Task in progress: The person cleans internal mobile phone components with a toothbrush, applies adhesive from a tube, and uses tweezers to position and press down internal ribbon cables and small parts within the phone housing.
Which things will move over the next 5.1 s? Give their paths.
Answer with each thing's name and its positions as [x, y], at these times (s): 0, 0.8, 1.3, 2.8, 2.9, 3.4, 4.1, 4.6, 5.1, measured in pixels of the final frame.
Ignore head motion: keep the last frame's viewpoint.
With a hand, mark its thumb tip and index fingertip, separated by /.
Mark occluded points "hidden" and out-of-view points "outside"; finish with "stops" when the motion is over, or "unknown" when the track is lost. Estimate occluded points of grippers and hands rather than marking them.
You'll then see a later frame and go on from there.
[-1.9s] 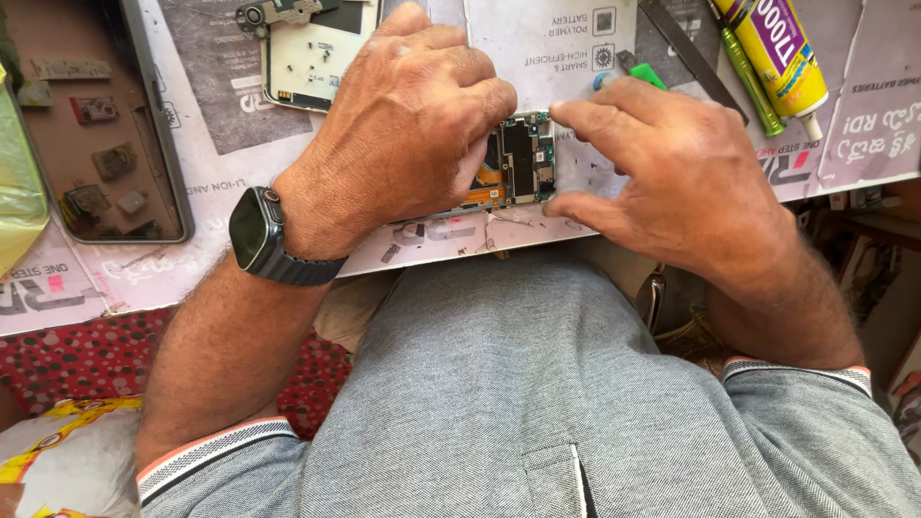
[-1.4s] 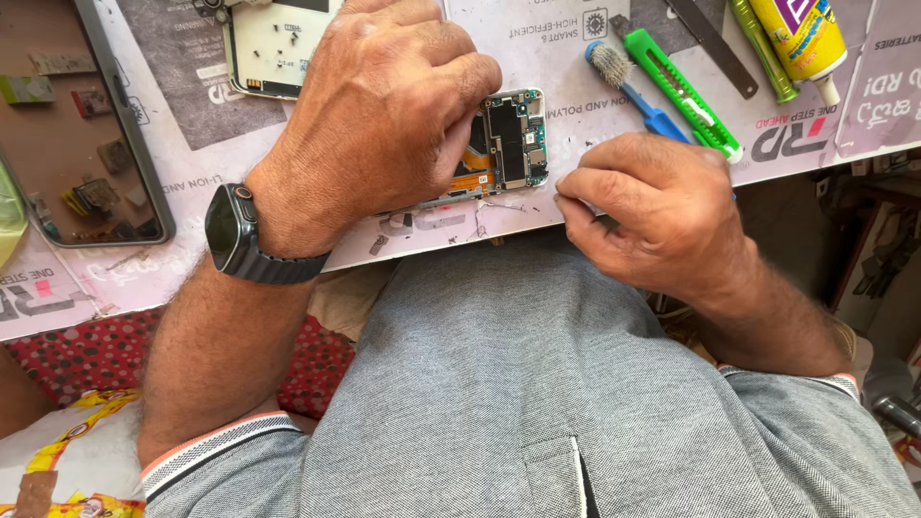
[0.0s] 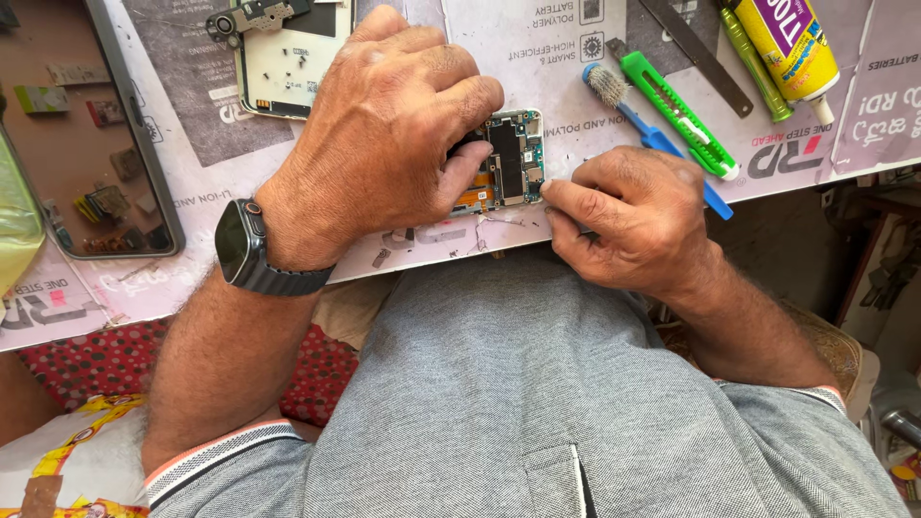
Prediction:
opened phone with exposed circuit board and orange ribbon cables: [460, 165] [454, 168] [452, 172] [456, 179] [459, 182] [434, 184] [435, 181] stops
left hand: [471, 153]/[477, 117] [478, 152]/[477, 115] [478, 154]/[481, 114] [434, 143]/[461, 93] [423, 176]/[431, 143] [432, 248]/[434, 192] [431, 239]/[420, 183] [433, 239]/[419, 177] [433, 236]/[420, 169]
right hand: [557, 205]/[551, 191] [553, 206]/[527, 182] [539, 212]/[507, 177] [521, 218]/[508, 174] [523, 217]/[507, 185] [515, 224]/[501, 192] [514, 231]/[477, 209] [516, 237]/[483, 207] [516, 226]/[483, 199]

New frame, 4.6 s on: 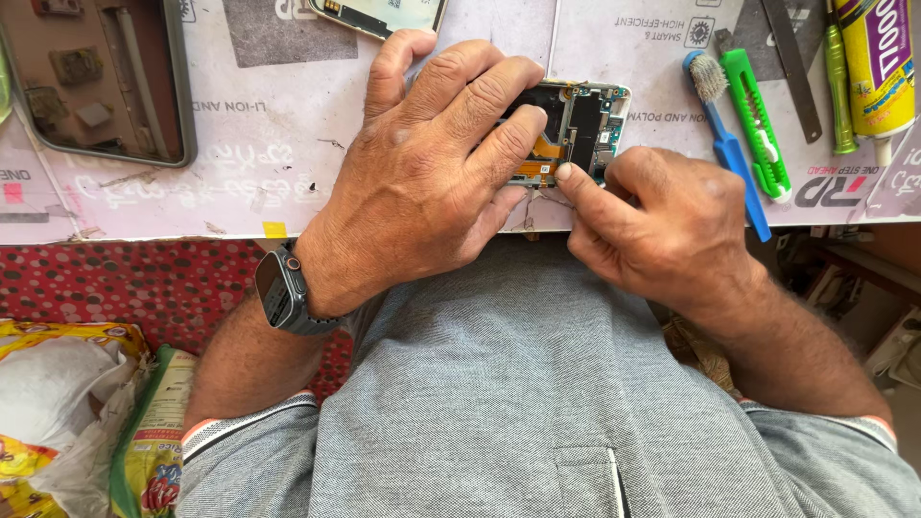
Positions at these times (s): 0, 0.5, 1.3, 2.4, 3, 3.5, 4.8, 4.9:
opened phone with exposed circuit board and orange ribbon cables: [527, 129] [527, 128] [517, 124] [509, 118] [516, 117] [508, 125] [519, 123] [522, 126]
left hand: [505, 198]/[523, 124] [504, 194]/[526, 114] [508, 188]/[524, 136] [501, 184]/[520, 167] [497, 169]/[509, 143] [499, 185]/[514, 139] [521, 165]/[535, 82] [519, 154]/[542, 68]
right hand: [579, 215]/[563, 175] [586, 202]/[573, 165] [586, 203]/[580, 185] [567, 185]/[561, 148] [570, 204]/[555, 179] [579, 186]/[571, 148] [564, 173]/[573, 150] [564, 175]/[573, 152]

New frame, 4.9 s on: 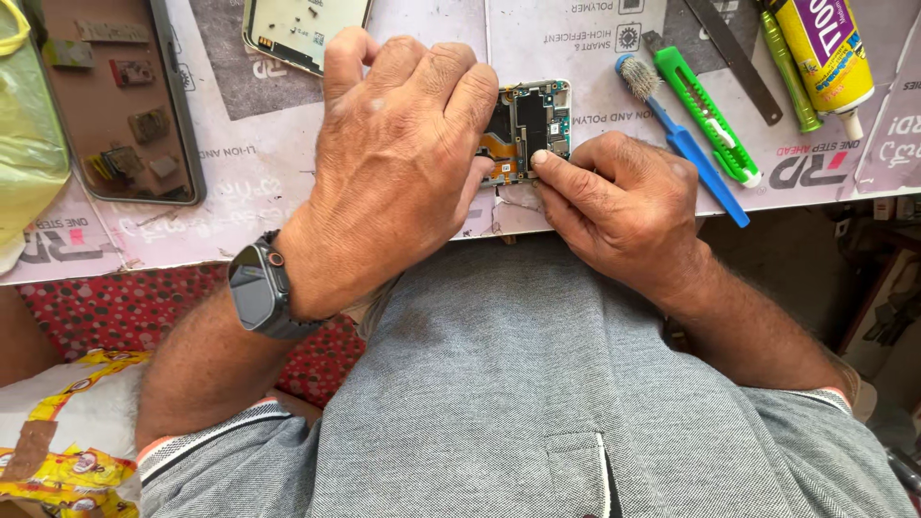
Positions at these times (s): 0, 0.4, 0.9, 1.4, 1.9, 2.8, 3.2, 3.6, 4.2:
opened phone with exposed circuit board and orange ribbon cables: [486, 140] [483, 143] [485, 151] [477, 154] [484, 177] [496, 107] [498, 102] [503, 100] [508, 107]
left hand: [486, 165]/[488, 87] [505, 154]/[489, 83] [489, 162]/[478, 93] [470, 198]/[460, 91] [469, 182]/[463, 136] [494, 109]/[521, 15] [499, 99]/[520, 0] [514, 82]/[515, 5] [500, 103]/[513, 17]
right hand: [538, 180]/[539, 157] [533, 183]/[535, 160] [540, 179]/[534, 155] [534, 179]/[535, 156] [547, 178]/[544, 154] [537, 113]/[515, 59] [540, 91]/[519, 58] [558, 91]/[526, 52] [557, 88]/[526, 65]

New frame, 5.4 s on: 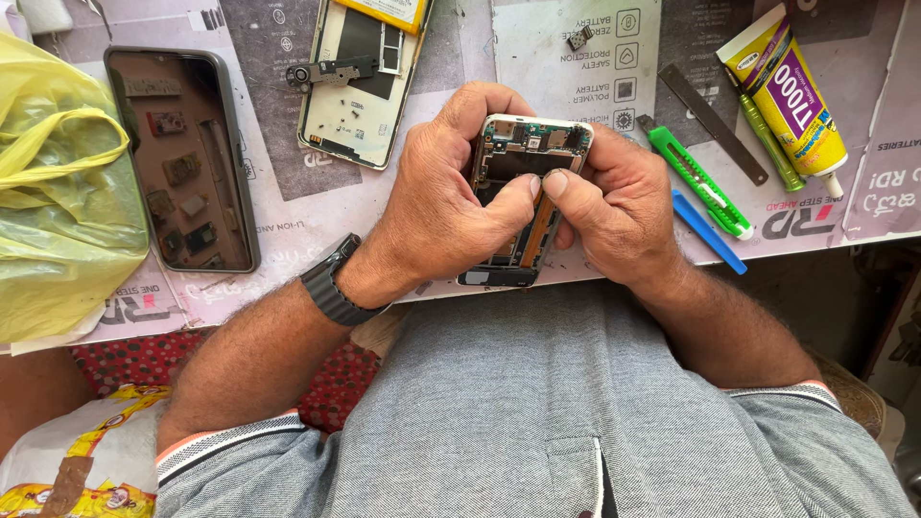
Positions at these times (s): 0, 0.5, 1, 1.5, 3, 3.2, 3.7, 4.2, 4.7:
opened phone with exposed circuit board and orange ribbon cables: [522, 199] [523, 203] [521, 205] [521, 209] [529, 184] [537, 176] [545, 163] [554, 152] [539, 162]
left hand: [530, 177]/[521, 131] [530, 183]/[527, 121] [532, 186]/[523, 124] [531, 185]/[521, 135] [532, 178]/[525, 87] [517, 189]/[527, 95] [515, 195]/[533, 75] [512, 202]/[529, 57] [519, 175]/[531, 118]
right hand: [555, 175]/[540, 165] [554, 180]/[541, 169] [552, 188]/[542, 176] [548, 189]/[538, 173] [548, 181]/[551, 155] [560, 174]/[561, 140] [558, 158]/[567, 130] [570, 150]/[576, 118] [568, 166]/[566, 129]

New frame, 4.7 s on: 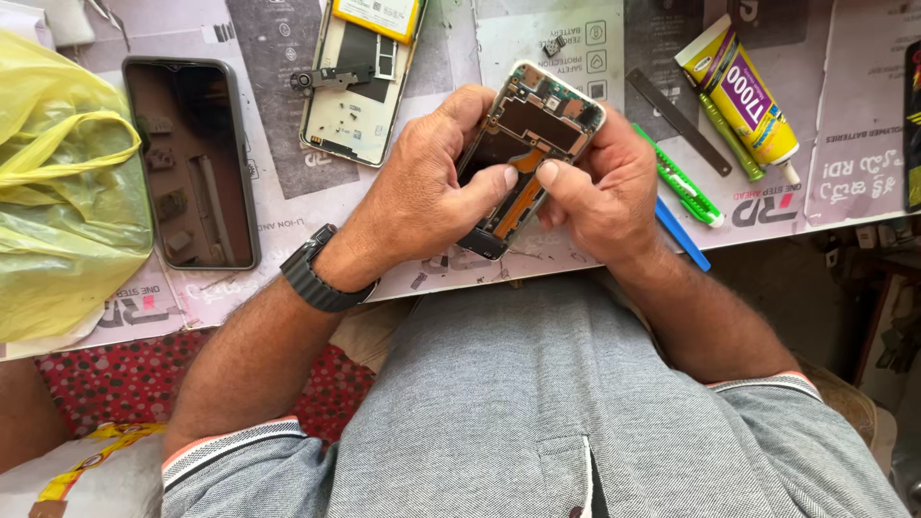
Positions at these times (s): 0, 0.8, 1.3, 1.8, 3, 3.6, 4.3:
opened phone with exposed circuit board and orange ribbon cables: [521, 161] [531, 166] [505, 164] [500, 173] [485, 174] [497, 194] [484, 197]
blue toothbrush: [663, 213] [663, 213] [663, 213] [663, 213] [663, 213] [658, 202] [698, 229]
left hand: [503, 173]/[512, 121] [513, 181]/[519, 127] [522, 158]/[505, 117] [514, 156]/[503, 132] [499, 206]/[491, 123] [513, 243]/[519, 127] [497, 240]/[477, 167]
right hand: [547, 163]/[544, 130] [558, 155]/[551, 129] [546, 163]/[526, 141] [540, 178]/[518, 144] [583, 210]/[605, 171] [653, 217]/[670, 206] [548, 212]/[567, 162]

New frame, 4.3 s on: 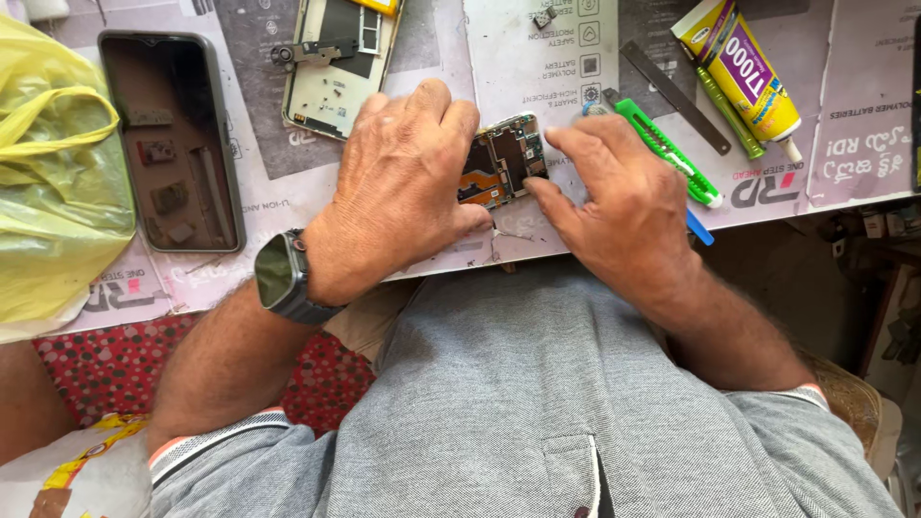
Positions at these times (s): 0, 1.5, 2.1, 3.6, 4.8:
opened phone with exposed circuit board and orange ribbon cables: [469, 170] [508, 143] [499, 154] [493, 157] [492, 162]
left hand: [484, 215]/[461, 139] [483, 100]/[516, 88] [486, 119]/[499, 111] [487, 122]/[498, 119] [482, 112]/[486, 103]
right hand: [535, 185]/[551, 132] [541, 111]/[542, 55] [516, 99]/[514, 75] [510, 97]/[531, 45] [547, 246]/[543, 217]

